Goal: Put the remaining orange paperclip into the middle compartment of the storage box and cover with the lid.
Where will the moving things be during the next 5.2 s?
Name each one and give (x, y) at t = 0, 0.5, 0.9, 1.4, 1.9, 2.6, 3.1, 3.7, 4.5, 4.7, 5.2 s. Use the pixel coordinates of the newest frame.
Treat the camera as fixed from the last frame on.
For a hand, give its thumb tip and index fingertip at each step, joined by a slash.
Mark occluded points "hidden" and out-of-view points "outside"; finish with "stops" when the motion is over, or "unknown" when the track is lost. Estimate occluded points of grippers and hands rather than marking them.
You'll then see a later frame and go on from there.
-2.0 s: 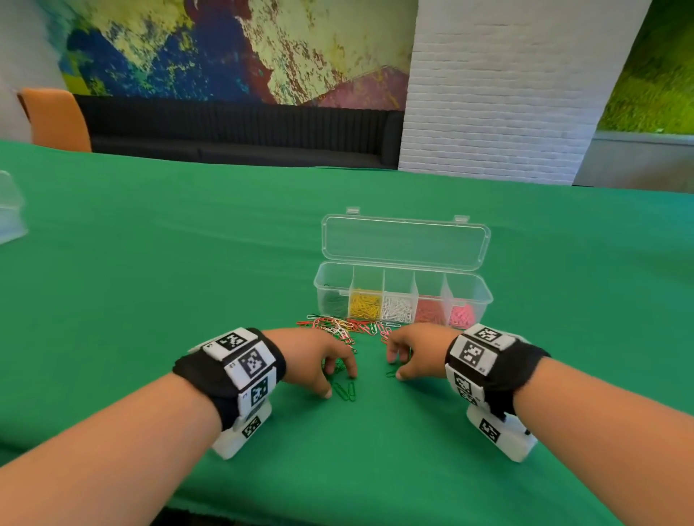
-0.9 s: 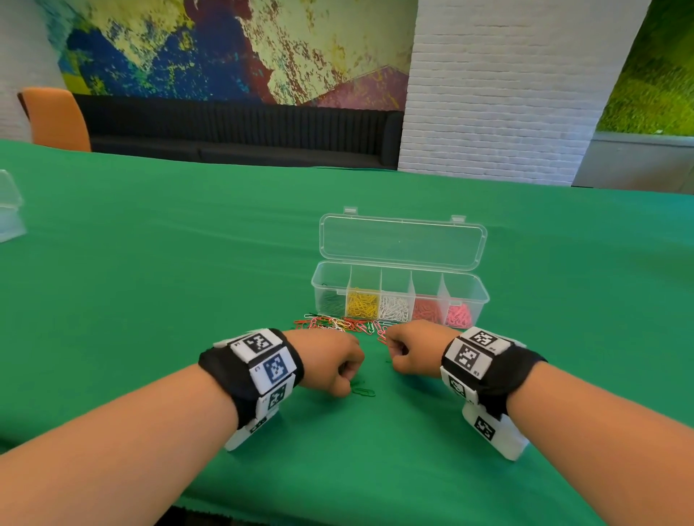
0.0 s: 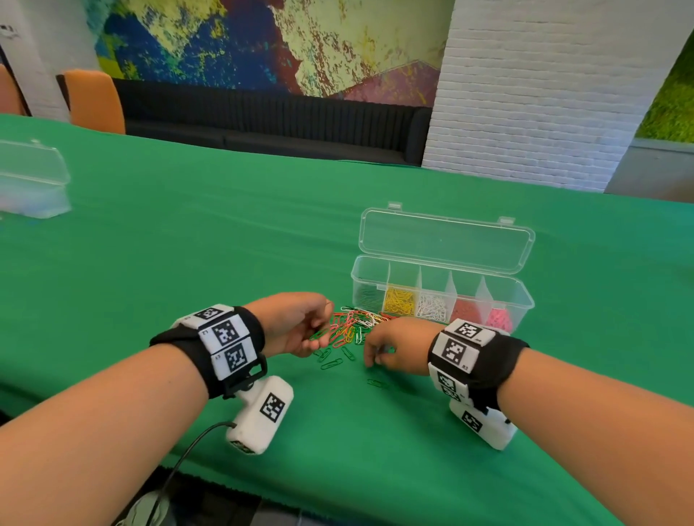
bunch of green paperclips: hidden hidden hidden (413, 379) (412, 367) (405, 383) (425, 346) (447, 327) hidden hidden hidden
left hand: (320, 319)/(319, 321) (341, 368)/(321, 343) (341, 363)/(328, 359) (332, 329)/(335, 335) (334, 338)/(343, 341) (378, 378)/(377, 372) (355, 344)/(360, 344) (332, 323)/(347, 326) (341, 359)/(340, 356) (348, 341)/(346, 339) (354, 350)/(355, 344)
right hand: (379, 355)/(365, 365) (386, 388)/(364, 359) (398, 375)/(386, 370) (425, 337)/(429, 344) (405, 387)/(393, 359) (404, 381)/(406, 377) (425, 354)/(430, 363) (424, 300)/(440, 323) (369, 342)/(361, 324) (370, 337)/(368, 333) (381, 315)/(381, 320)

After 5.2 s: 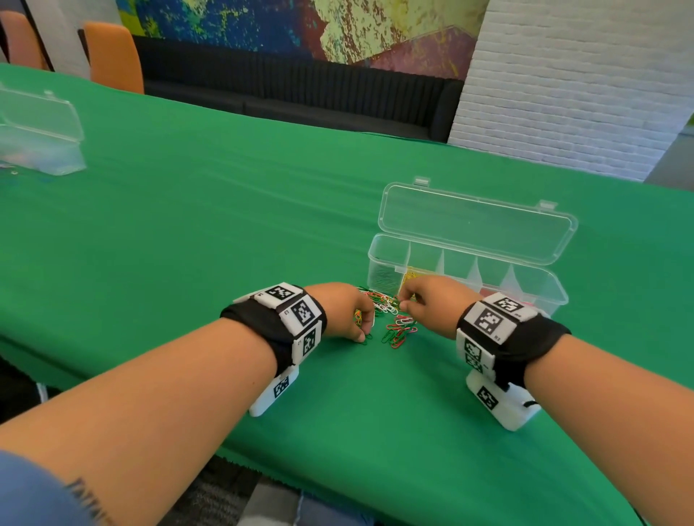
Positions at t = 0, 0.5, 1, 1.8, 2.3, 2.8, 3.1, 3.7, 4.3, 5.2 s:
bunch of green paperclips: hidden hidden hidden hidden hidden hidden (386, 280) (377, 240) (388, 260) hidden
bunch of green paperclips: hidden (443, 302) (455, 309) hidden hidden (430, 318) (420, 280) (405, 246) (398, 262) hidden
left hand: (366, 334)/(367, 328) (367, 335)/(359, 333) (350, 294)/(352, 305) (391, 319)/(379, 318) (385, 329)/(386, 327) (386, 327)/(377, 328) (369, 287)/(377, 288) (391, 228)/(390, 236) (391, 214)/(388, 224) (350, 318)/(346, 296)
right hand: (398, 300)/(397, 305) (440, 300)/(436, 298) (429, 289)/(436, 303) (408, 330)/(399, 320) (413, 325)/(408, 329) (431, 313)/(439, 323) (425, 288)/(438, 290) (413, 237)/(423, 238) (407, 231)/(400, 238) (457, 331)/(442, 322)

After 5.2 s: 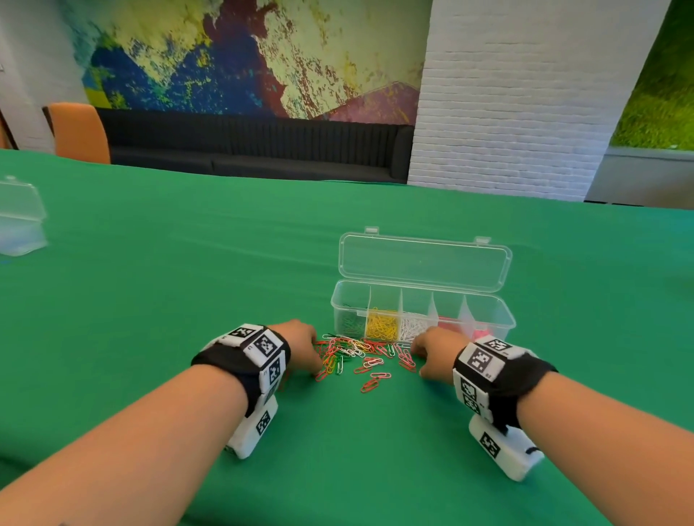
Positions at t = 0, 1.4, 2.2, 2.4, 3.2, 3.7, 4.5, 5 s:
pile of mixed colored paperclips: (360, 356) (354, 369) (347, 378) (342, 379) (371, 398) (384, 403) (376, 401) (376, 401)
bunch of white paperclips: hidden hidden hidden hidden hidden (373, 383) (376, 397) (375, 378)
left hand: (319, 367)/(316, 345) (327, 321)/(340, 292) (300, 367)/(306, 341) (293, 377)/(306, 356) (345, 400)/(366, 382) (378, 405)/(385, 388) (378, 394)/(375, 387) (379, 380)/(387, 371)
right hand: (424, 366)/(410, 358) (372, 345)/(348, 328) (368, 369)/(343, 356) (369, 374)/(349, 369) (390, 377)/(362, 371) (407, 396)/(399, 381) (404, 387)/(402, 378) (407, 382)/(400, 378)

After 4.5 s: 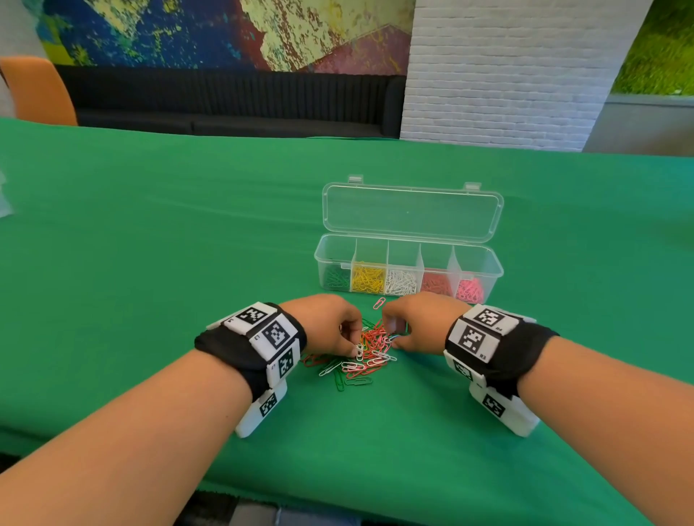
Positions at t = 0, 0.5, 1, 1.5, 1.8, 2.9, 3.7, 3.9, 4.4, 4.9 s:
bunch of white paperclips: (359, 349) (358, 331) (360, 323) hidden hidden hidden (329, 340) (325, 339) (325, 332) hidden
bunch of white paperclips: hidden hidden (400, 328) (392, 333) (386, 335) (413, 339) (390, 340) hidden hidden hidden
left hand: (361, 346)/(358, 339) (361, 332)/(370, 323) (359, 316)/(364, 323) (346, 305)/(355, 314) (356, 350)/(356, 347) (352, 326)/(353, 333) (337, 375)/(338, 358) (334, 377)/(332, 357) (341, 358)/(334, 352) (344, 322)/(327, 326)
right hand: (387, 339)/(385, 330) (390, 333)/(384, 330) (389, 328)/(393, 331) (405, 314)/(394, 319) (368, 351)/(375, 347) (400, 319)/(401, 330) (380, 353)/(382, 353) (376, 337)/(384, 338) (383, 319)/(392, 327) (378, 322)/(381, 337)

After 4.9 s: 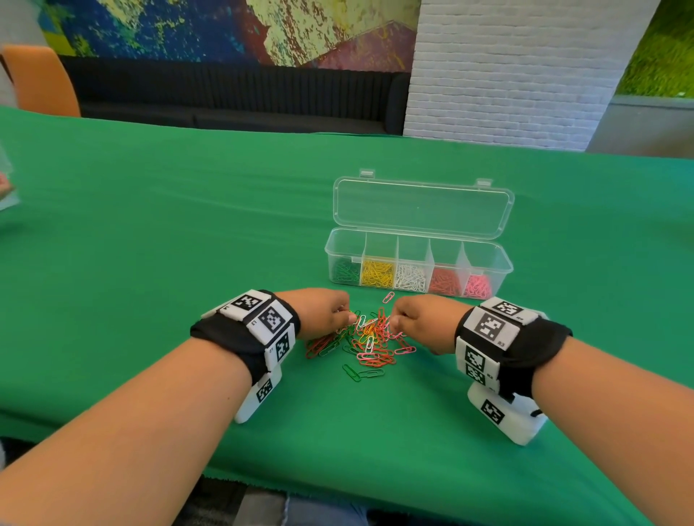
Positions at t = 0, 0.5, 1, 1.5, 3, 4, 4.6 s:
bunch of white paperclips: hidden hidden hidden (362, 320) (327, 290) (292, 304) (293, 299)
left hand: (357, 315)/(340, 318) (357, 314)/(362, 314) (344, 304)/(338, 326) (365, 327)/(346, 327) (327, 277)/(329, 285) (327, 278)/(319, 269) (313, 288)/(316, 289)
right hand: (391, 314)/(393, 330) (395, 304)/(399, 313) (366, 320)/(367, 314) (369, 320)/(366, 318) (394, 287)/(402, 291) (356, 321)/(361, 310) (356, 321)/(363, 319)

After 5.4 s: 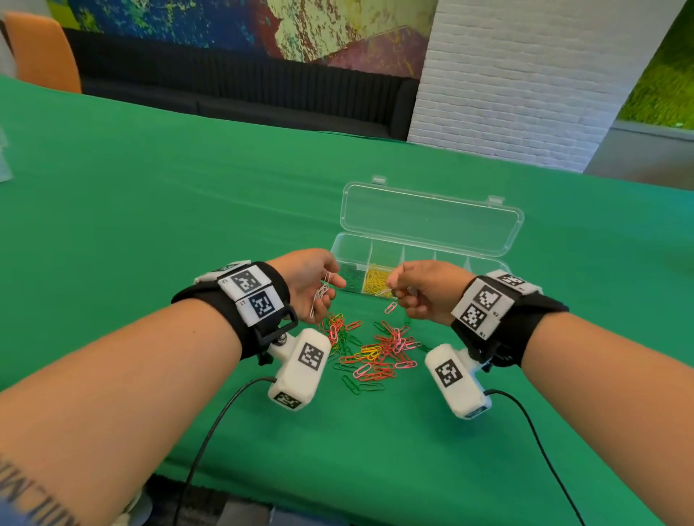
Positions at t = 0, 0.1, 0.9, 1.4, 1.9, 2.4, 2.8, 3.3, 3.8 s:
bunch of white paperclips: (321, 293) (334, 280) (412, 256) hidden hidden hidden hidden hidden hidden
bunch of white paperclips: (393, 289) (402, 275) (441, 250) hidden hidden hidden hidden hidden hidden
left hand: (334, 273)/(341, 286) (347, 261)/(353, 276) (432, 212)/(418, 243) (427, 204)/(419, 242) (362, 321)/(359, 322) (336, 339)/(347, 332) (341, 345)/(363, 337) (354, 346)/(350, 340) (352, 298)/(357, 299)
right hand: (396, 289)/(393, 286) (409, 275)/(406, 273) (429, 238)/(429, 242) (436, 239)/(434, 248) (442, 330)/(438, 332) (429, 344)/(430, 341) (426, 345)/(435, 346) (428, 347)/(420, 341) (429, 337)/(430, 340)

